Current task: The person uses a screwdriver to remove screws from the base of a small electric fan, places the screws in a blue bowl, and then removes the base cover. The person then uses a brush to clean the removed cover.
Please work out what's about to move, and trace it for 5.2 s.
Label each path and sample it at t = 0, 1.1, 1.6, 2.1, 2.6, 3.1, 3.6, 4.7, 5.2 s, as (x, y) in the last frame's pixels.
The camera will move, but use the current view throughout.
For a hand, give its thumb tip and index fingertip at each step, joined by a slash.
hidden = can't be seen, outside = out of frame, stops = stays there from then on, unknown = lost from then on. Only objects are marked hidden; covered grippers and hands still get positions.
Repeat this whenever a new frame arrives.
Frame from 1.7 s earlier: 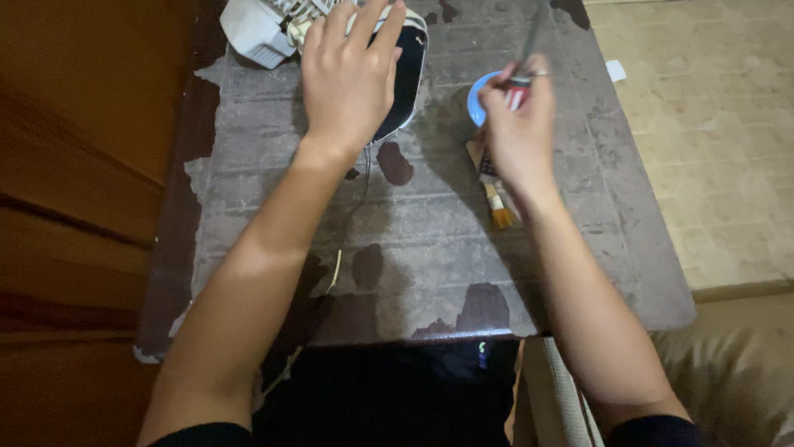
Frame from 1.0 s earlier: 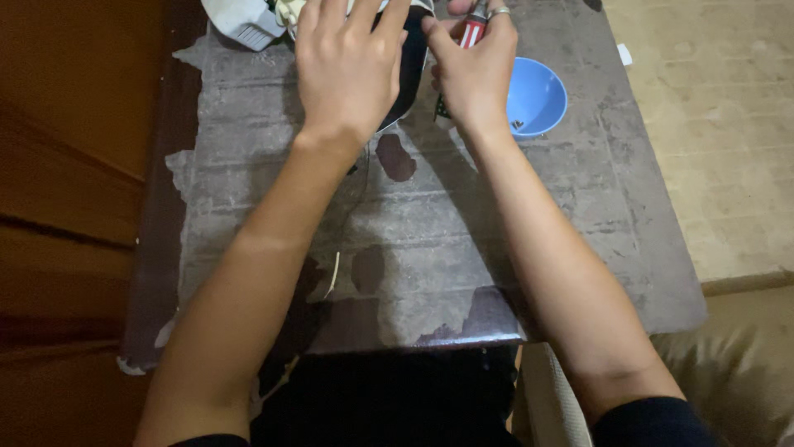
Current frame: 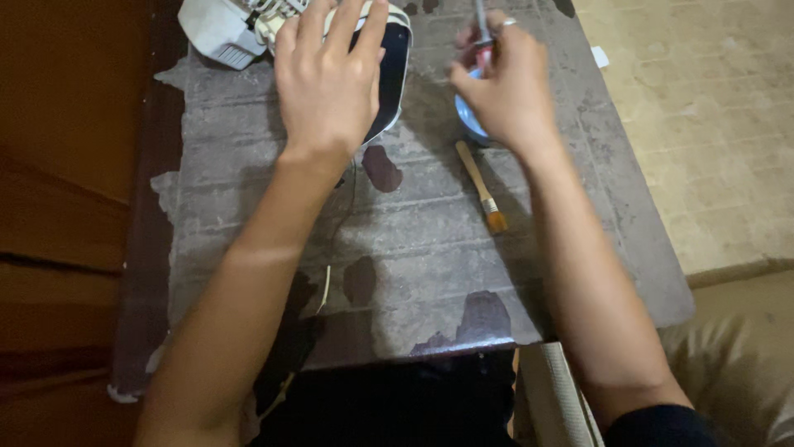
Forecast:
flag-patterned screwdriver: (484, 52) (400, 155) (394, 149) (400, 147) (399, 149) (394, 155) (391, 182) (384, 192) (387, 191)
black fan base cover: (391, 75) (361, 86) stops
left hand: (373, 59)/(375, 9) (324, 140)/(281, 79) (319, 155)/(290, 100) (322, 163)/(286, 99) (325, 163)/(286, 98) (320, 163)/(282, 98) (319, 162)/(280, 98) (319, 164)/(274, 97) (321, 164)/(271, 99)
right hand: (452, 68)/(469, 43) (364, 156)/(389, 155) (356, 148)/(384, 142) (365, 151)/(387, 140) (365, 154)/(388, 142) (361, 154)/(384, 145) (368, 154)/(359, 147) stops

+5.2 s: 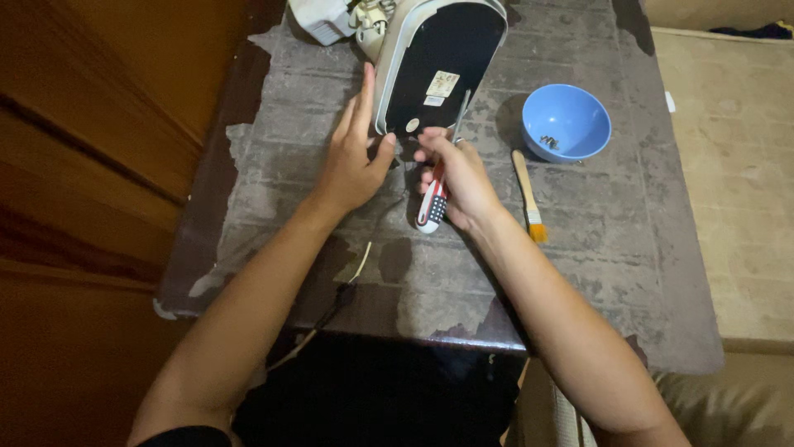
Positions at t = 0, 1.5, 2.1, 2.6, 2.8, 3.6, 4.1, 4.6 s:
flag-patterned screwdriver: (440, 176) (439, 181) (461, 142) (469, 139) (479, 141) (485, 136) (491, 155) hidden
black fan base cover: (443, 70) (441, 70) (437, 80) (443, 85) (445, 83) (427, 120) (416, 167) (429, 176)
left hand: (389, 135)/(363, 63) (399, 143)/(360, 63) (382, 143)/(370, 74) (393, 128)/(381, 125) (390, 130)/(380, 125) (367, 130)/(360, 122) (343, 132)/(340, 125) (358, 148)/(352, 139)
right hand: (428, 139)/(425, 134) (429, 144)/(425, 134) (434, 131)/(443, 124) (445, 130)/(452, 117) (466, 126)/(468, 112) (485, 118)/(473, 99) (481, 143)/(503, 98) (469, 130)/(471, 137)

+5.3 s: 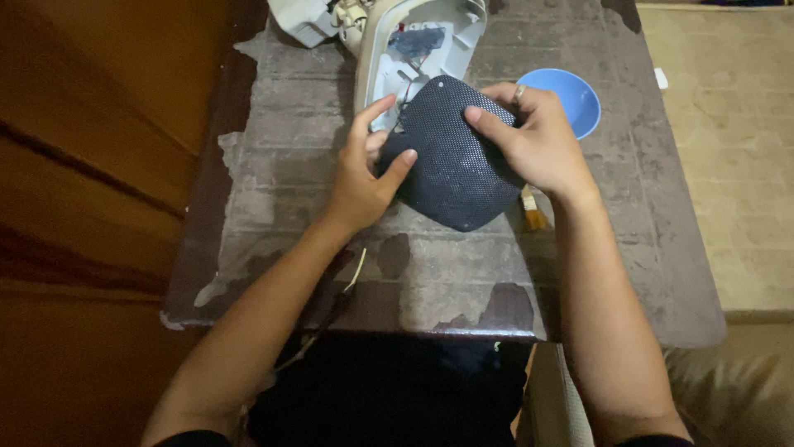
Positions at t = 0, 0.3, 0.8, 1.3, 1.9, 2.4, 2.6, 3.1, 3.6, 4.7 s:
black fan base cover: (452, 154) (438, 145) (417, 166) (423, 194) (422, 195) (414, 188) stops
wooden-handled brush: (531, 206) (531, 206) (531, 206) (510, 184) (503, 116) (477, 114) (473, 110) (481, 125) (492, 124) (471, 123)
left hand: (409, 153)/(396, 105) (390, 141)/(388, 116) (377, 136)/(380, 117) (397, 148)/(400, 130) (407, 154)/(397, 130) (400, 147)/(396, 125) stops
right hand: (472, 114)/(468, 109) (506, 99)/(502, 100) (505, 165)/(529, 171) (503, 179)/(513, 166) (500, 117)/(503, 117) (487, 114)/(489, 104) (485, 115)/(485, 107) (481, 121)/(485, 118) (480, 118)/(483, 114) (467, 119)/(465, 108)

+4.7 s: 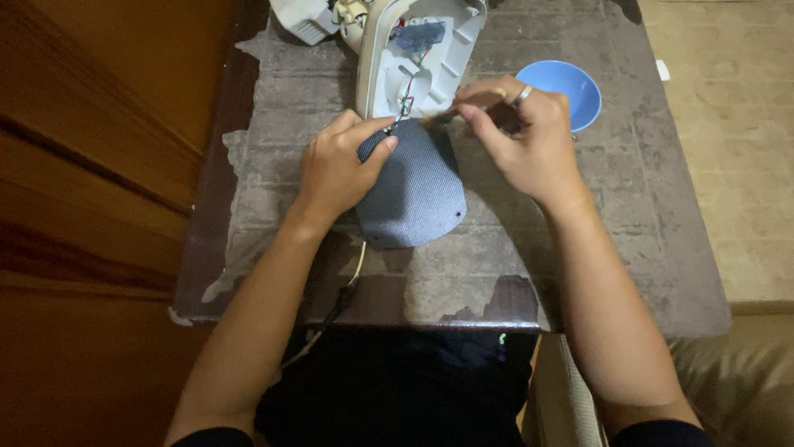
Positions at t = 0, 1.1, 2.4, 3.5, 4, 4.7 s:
wooden-handled brush: (464, 107) (463, 99) (446, 108) (479, 115) (469, 123) (450, 116)
right hand: (465, 111)/(463, 99) (459, 93)/(471, 86) (450, 100)/(462, 91) (480, 99)/(492, 100) (472, 114)/(480, 109) (456, 115)/(462, 109)

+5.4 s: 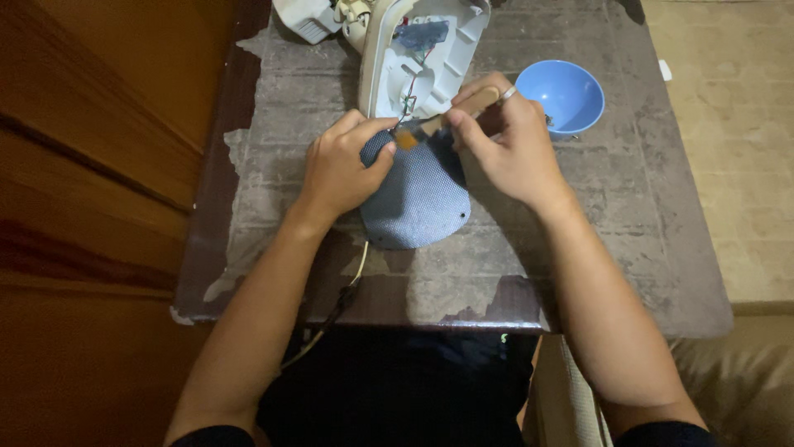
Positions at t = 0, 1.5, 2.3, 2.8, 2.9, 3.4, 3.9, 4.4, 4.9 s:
wooden-handled brush: (448, 118) (445, 117) (476, 106) (455, 120) (463, 133) (466, 119) (478, 121) (468, 117) (499, 95)
right hand: (453, 117)/(459, 109) (454, 118)/(461, 108) (481, 103)/(490, 100) (462, 117)/(469, 109) (467, 119)/(474, 113) (472, 113)/(479, 106) (482, 110)/(490, 106) (473, 114)/(480, 107) (502, 89)/(510, 88)

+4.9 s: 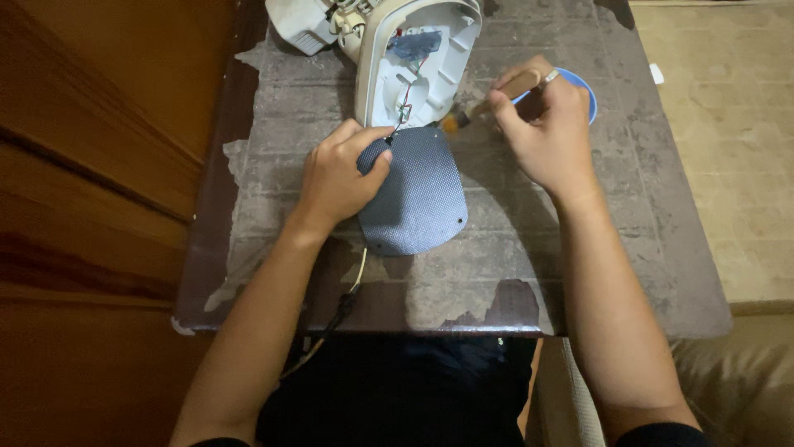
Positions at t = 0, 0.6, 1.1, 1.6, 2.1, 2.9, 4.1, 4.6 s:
wooden-handled brush: (490, 102) (443, 124) (452, 116) (444, 120) (451, 116) (458, 117) (476, 124) (481, 131)
right hand: (493, 96)/(501, 95) (451, 121)/(456, 114) (456, 107)/(462, 105) (454, 112)/(461, 108) (455, 109)/(460, 105) (463, 111)/(470, 107) (482, 108)/(490, 110) (484, 120)/(489, 117)

